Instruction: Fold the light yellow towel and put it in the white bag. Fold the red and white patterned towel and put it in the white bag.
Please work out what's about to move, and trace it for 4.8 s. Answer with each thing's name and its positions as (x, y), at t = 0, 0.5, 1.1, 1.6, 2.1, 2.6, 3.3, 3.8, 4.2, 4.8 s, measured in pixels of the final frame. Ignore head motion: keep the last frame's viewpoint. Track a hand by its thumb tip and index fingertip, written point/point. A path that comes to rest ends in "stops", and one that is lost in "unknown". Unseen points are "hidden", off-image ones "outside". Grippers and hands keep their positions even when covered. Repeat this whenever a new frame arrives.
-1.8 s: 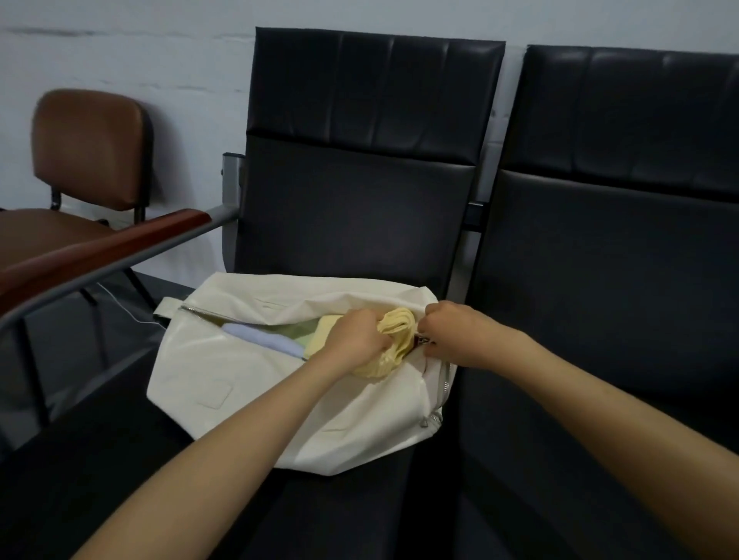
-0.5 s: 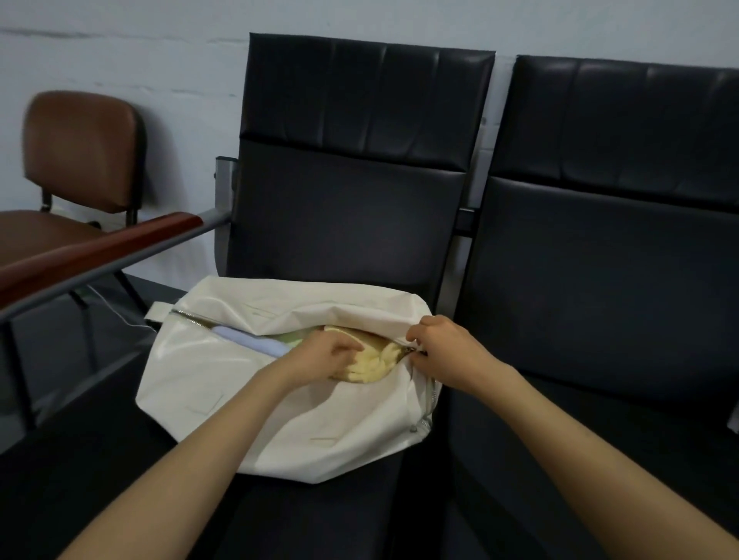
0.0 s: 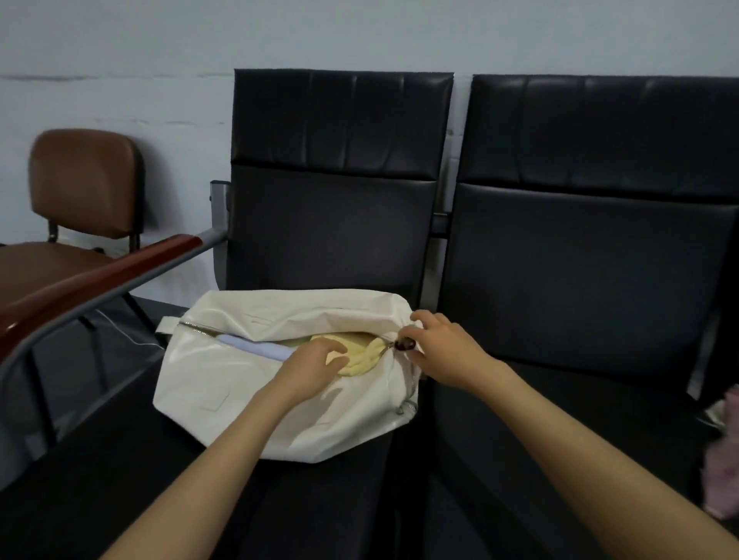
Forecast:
red and white patterned towel: (724, 462) (724, 462) outside outside (629, 470) (592, 477) (623, 537) outside outside (635, 502)
white bag: (289, 369) (347, 386) stops
left hand: (344, 355)/(343, 349) (689, 407)/(672, 373) outside outside (510, 453)/(513, 451) (520, 499)/(529, 495) (570, 498)/(542, 470) (467, 432)/(463, 425) (486, 486)/(480, 485) (478, 349)/(481, 352)
right hand: (405, 346)/(397, 330) outside/(730, 387) outside outside (668, 491)/(639, 438) (634, 462)/(628, 453) (628, 512)/(606, 484) (629, 487)/(616, 463) (672, 490)/(665, 459) outside/(738, 375)

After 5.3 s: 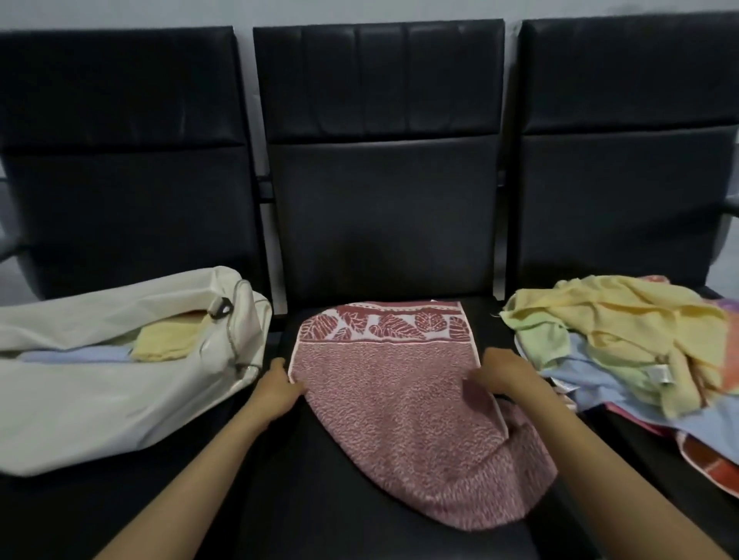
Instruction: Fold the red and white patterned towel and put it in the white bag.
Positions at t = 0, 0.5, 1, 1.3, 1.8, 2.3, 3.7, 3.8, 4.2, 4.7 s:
red and white patterned towel: (410, 404) (421, 422) (418, 429) (415, 428) (417, 409) (422, 408) (423, 376) (414, 382) (391, 378) (395, 378)
left hand: (307, 385)/(284, 368) (316, 413)/(311, 413) (333, 331)/(332, 326) (328, 341)/(321, 333) (306, 388)/(295, 385) (318, 398)/(310, 414) (306, 333)/(316, 340) (291, 329)/(300, 341) (294, 372)/(284, 373) (312, 378)/(296, 388)
right hand: (467, 372)/(484, 371) (483, 382)/(497, 374) (433, 386)/(430, 364) (427, 386)/(426, 365) (466, 376)/(492, 366) (473, 344)/(481, 334) (489, 332)/(495, 327) (498, 350)/(489, 323) (480, 353)/(503, 333) (471, 370)/(481, 372)

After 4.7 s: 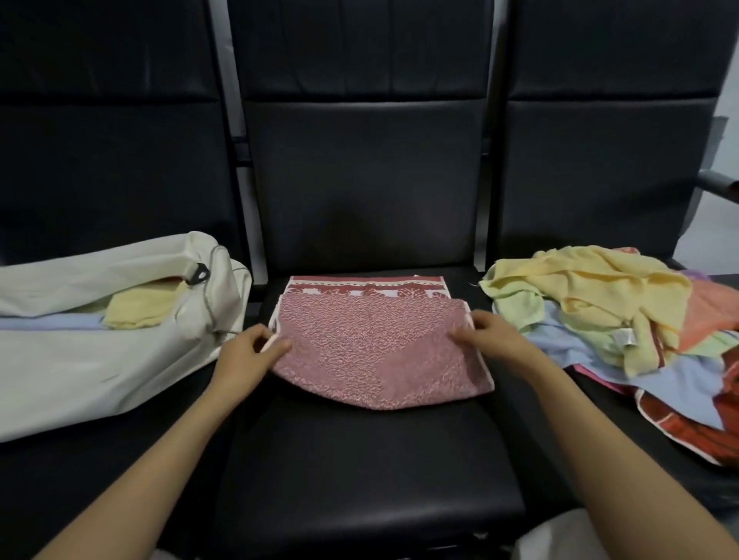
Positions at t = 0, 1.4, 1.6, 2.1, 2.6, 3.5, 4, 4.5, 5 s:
red and white patterned towel: (375, 343) (375, 315) (371, 274) (369, 319) (365, 470) (370, 427) (367, 415) (366, 241) (379, 288)
left hand: (292, 343)/(276, 353) (232, 264)/(217, 262) (170, 161)/(184, 156) outside/(16, 28) (257, 395)/(263, 377) (289, 334)/(276, 313) (276, 328)/(268, 321) (162, 137)/(150, 131) (138, 120)/(155, 101)
right hand: (449, 335)/(458, 337) (518, 250)/(519, 246) (599, 136)/(587, 132) outside (476, 364)/(463, 354) (453, 325)/(449, 314) (452, 319)/(462, 317) (575, 79)/(598, 67) (653, 72)/(611, 69)

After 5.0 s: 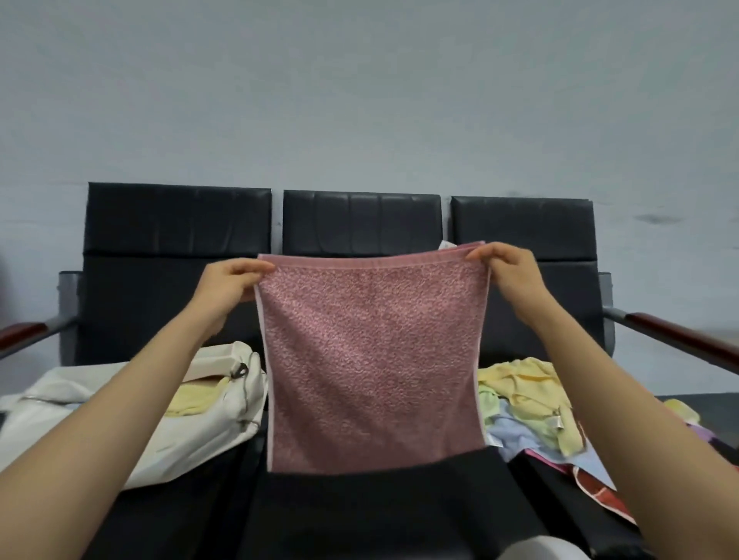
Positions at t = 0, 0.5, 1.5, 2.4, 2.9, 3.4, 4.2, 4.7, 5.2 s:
red and white patterned towel: (372, 360) (366, 360) (372, 485) (367, 484) (357, 460) (354, 458) (387, 455) (387, 451) (381, 454)
left hand: (261, 276)/(273, 270) (274, 292)/(287, 285) (291, 456)/(296, 442) (347, 472)/(342, 451) (291, 455)/(305, 443) (283, 445)/(274, 448) (401, 418)/(405, 405) (368, 414)/(371, 405) (382, 449)/(373, 428)
right hand: (488, 263)/(466, 263) (458, 297)/(444, 285) (451, 447)/(439, 442) (379, 474)/(384, 453) (369, 453)/(367, 432) (361, 471)/(353, 453) (420, 445)/(414, 440) (411, 450)/(417, 432) (382, 425)/(385, 415)

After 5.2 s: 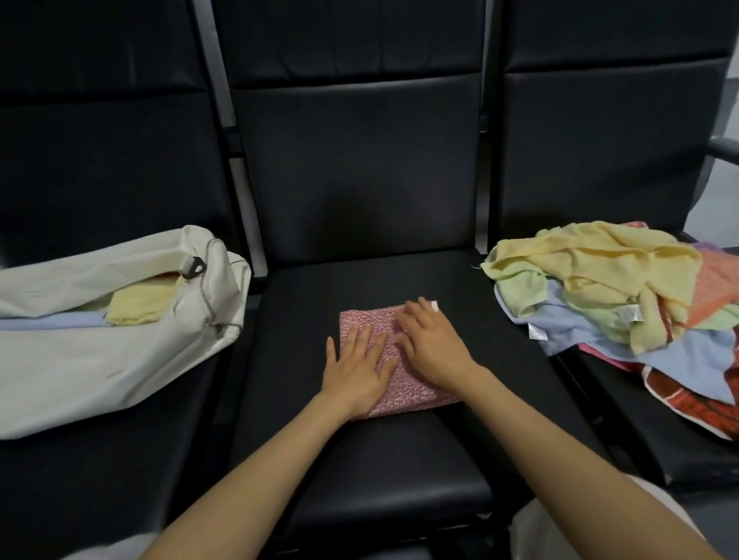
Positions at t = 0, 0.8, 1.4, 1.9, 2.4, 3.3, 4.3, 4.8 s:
red and white patterned towel: (393, 360) (345, 387) (343, 354) (337, 329) (340, 325) (313, 318) (131, 306) (101, 302)
white bag: (113, 331) (113, 331) (113, 331) (113, 331) (113, 331) (113, 331) (83, 337) (37, 335)
left hand: (393, 356)/(382, 327) (302, 360)/(308, 345) (306, 361)/(290, 354) (310, 361)/(296, 294) (303, 356)/(286, 323) (269, 324)/(254, 309) (83, 323)/(82, 319) (59, 381)/(64, 373)
right hand: (393, 330)/(396, 311) (360, 351)/(382, 319) (378, 343)/(389, 335) (369, 348)/(367, 290) (388, 335)/(382, 299) (358, 312)/(356, 292) (153, 287)/(163, 284) (132, 268)/(144, 272)

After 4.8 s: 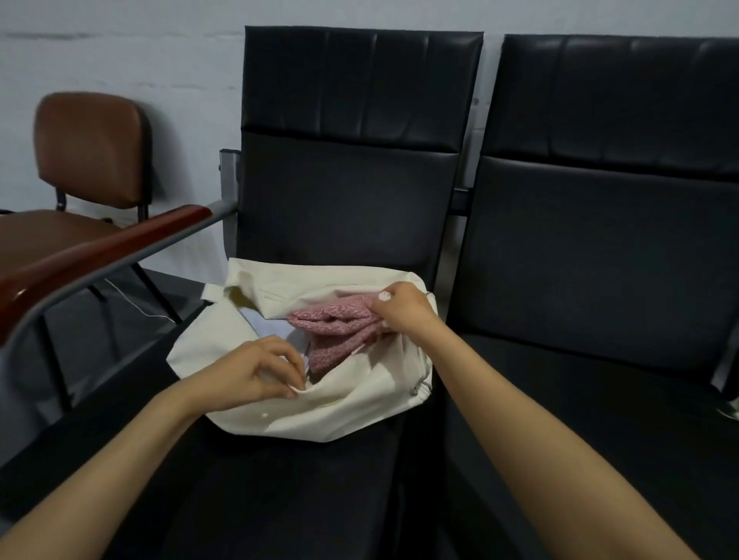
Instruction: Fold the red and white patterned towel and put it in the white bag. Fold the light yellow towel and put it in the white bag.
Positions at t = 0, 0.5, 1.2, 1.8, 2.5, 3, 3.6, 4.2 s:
red and white patterned towel: (341, 329) (370, 337) (362, 336) (374, 343) (357, 338) stops
white bag: (303, 350) (301, 350) (301, 348) (303, 348) (305, 352) (306, 351) (366, 378) (366, 378)
left hand: (297, 397)/(306, 391) (379, 337)/(369, 350) (362, 335)/(356, 336) (371, 320)/(368, 335) (335, 301)/(334, 329) (329, 302)/(326, 328) (715, 383)/(687, 363) outside
right hand: (372, 304)/(378, 310) (383, 306)/(399, 294) (400, 328)/(403, 324) (419, 322)/(428, 314) (419, 308)/(407, 300) (423, 314)/(417, 310) outside outside

